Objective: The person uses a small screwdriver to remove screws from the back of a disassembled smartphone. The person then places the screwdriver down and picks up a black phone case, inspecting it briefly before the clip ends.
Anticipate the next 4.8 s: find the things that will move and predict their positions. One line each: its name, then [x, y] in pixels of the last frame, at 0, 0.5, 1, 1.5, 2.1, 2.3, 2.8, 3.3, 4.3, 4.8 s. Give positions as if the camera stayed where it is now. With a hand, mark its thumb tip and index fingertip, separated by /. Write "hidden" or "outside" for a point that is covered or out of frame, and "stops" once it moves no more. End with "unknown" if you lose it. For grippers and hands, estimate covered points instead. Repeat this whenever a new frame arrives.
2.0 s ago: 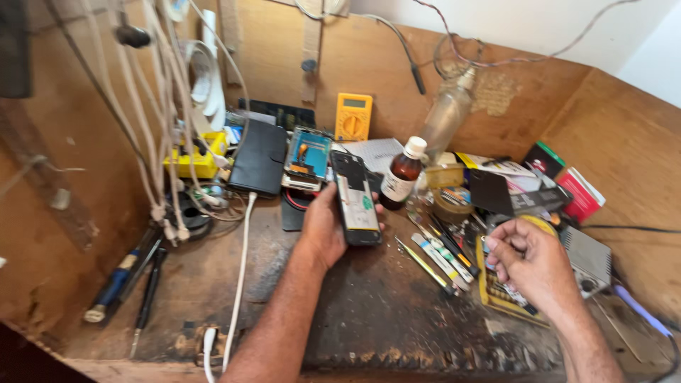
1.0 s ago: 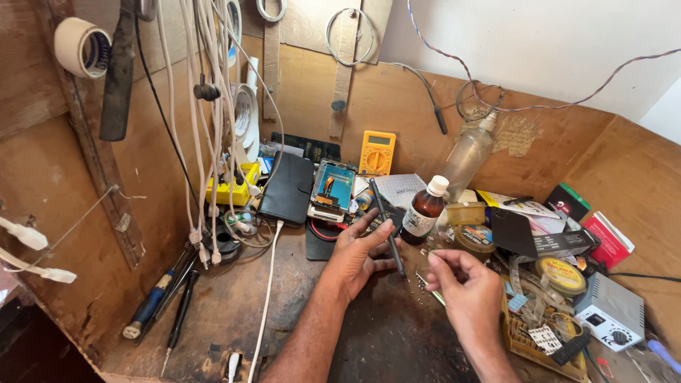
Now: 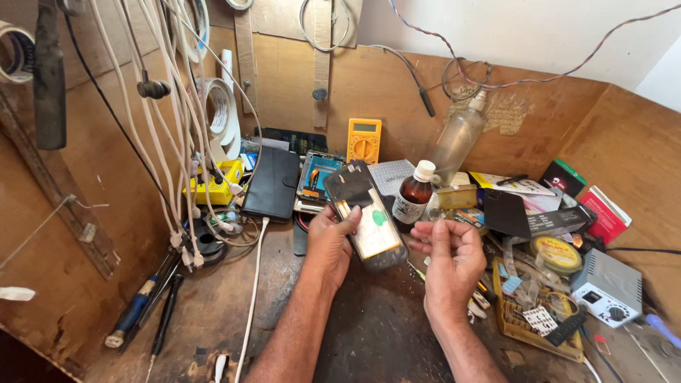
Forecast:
black smartphone with exposed battery: [366, 216] [378, 211] [387, 237] [360, 272] [339, 214] [335, 211] [326, 213] [327, 213] [323, 218] [326, 211]
thin metal pin tool: [438, 218] [435, 166] hidden hidden [385, 217] [372, 224] [370, 225] [367, 226] [370, 220] [377, 214]
left hand: [360, 209]/[353, 197] [381, 232]/[372, 217] [345, 237]/[377, 271] [353, 254]/[360, 258] [330, 214]/[326, 202] [328, 212]/[326, 193] [334, 204]/[329, 197] [333, 204]/[331, 201] [322, 201]/[330, 195] [321, 185]/[331, 188]
right hand: [441, 222]/[437, 224] [441, 176]/[433, 184] [448, 174]/[441, 179] [401, 207]/[401, 201] [393, 220]/[391, 217] [386, 223]/[385, 222] [377, 231]/[384, 212] [378, 227]/[377, 227] [383, 225]/[383, 224] [389, 222]/[390, 222]

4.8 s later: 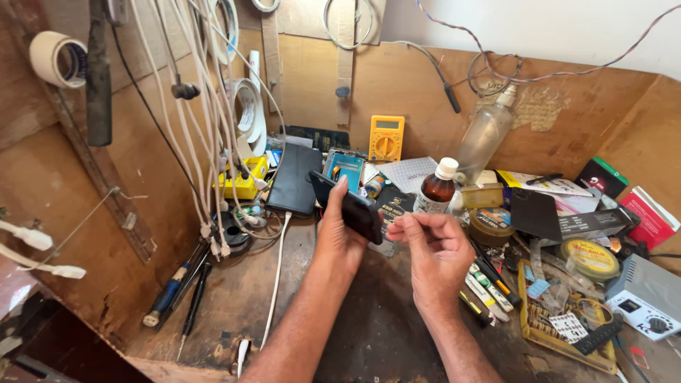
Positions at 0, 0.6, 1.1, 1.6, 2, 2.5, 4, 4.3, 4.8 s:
black smartphone with exposed battery: [347, 207] [367, 204] [368, 207] [368, 207] [370, 208] [371, 208] [335, 206] stops
thin metal pin tool: [396, 211] [413, 203] [413, 201] [415, 200] [415, 201] [415, 202] [389, 226] [388, 226] [388, 232]
left hand: [341, 181]/[352, 184] [364, 172]/[372, 180] [367, 174]/[372, 187] [366, 176]/[372, 191] [370, 176]/[378, 191] [375, 179]/[383, 195] [358, 186]/[320, 213] [360, 187]/[320, 212] [364, 191]/[321, 216]
right hand: [408, 218]/[409, 218] [425, 213]/[426, 213] [423, 211]/[426, 211] [424, 211]/[427, 211] [421, 212]/[426, 212] [423, 213]/[427, 213] [394, 227]/[393, 226] [392, 229]/[394, 231] [388, 236]/[391, 239]

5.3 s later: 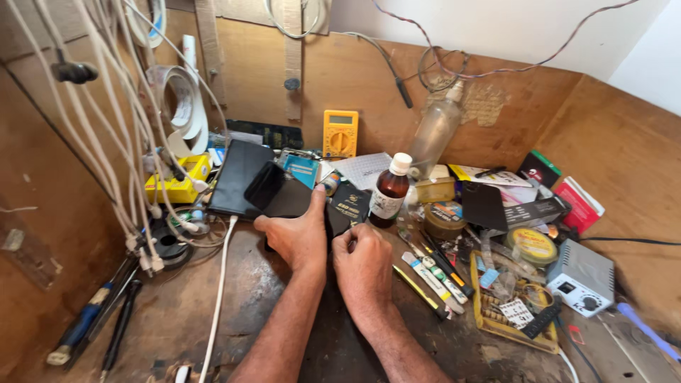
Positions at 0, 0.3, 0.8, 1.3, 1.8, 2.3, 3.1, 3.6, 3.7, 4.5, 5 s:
thin metal pin tool: [349, 228] [348, 222] [339, 232] [341, 232] [343, 231] [345, 231] [342, 235] [350, 244] [351, 245] [456, 220] [455, 220]
right hand: [344, 235]/[348, 241] [353, 226]/[348, 233] [346, 223]/[346, 230] [344, 226]/[348, 231] [344, 228]/[348, 235] [348, 229]/[343, 240] [349, 237]/[345, 247] [358, 245]/[355, 254] [358, 246]/[355, 256] [463, 223]/[463, 230] [460, 222]/[459, 230]

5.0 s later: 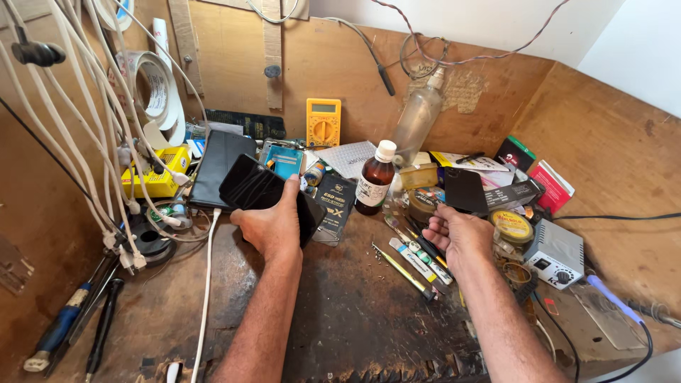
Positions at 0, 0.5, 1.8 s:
black smartphone with exposed battery: [272, 198] [274, 195] [294, 193]
thin metal pin tool: [436, 203] hidden [326, 215]
left hand: [295, 179]/[248, 208] [299, 175]/[251, 198] [296, 164]/[294, 169]
right hand: [442, 205]/[440, 213] [445, 203]/[435, 213] [333, 230]/[331, 215]

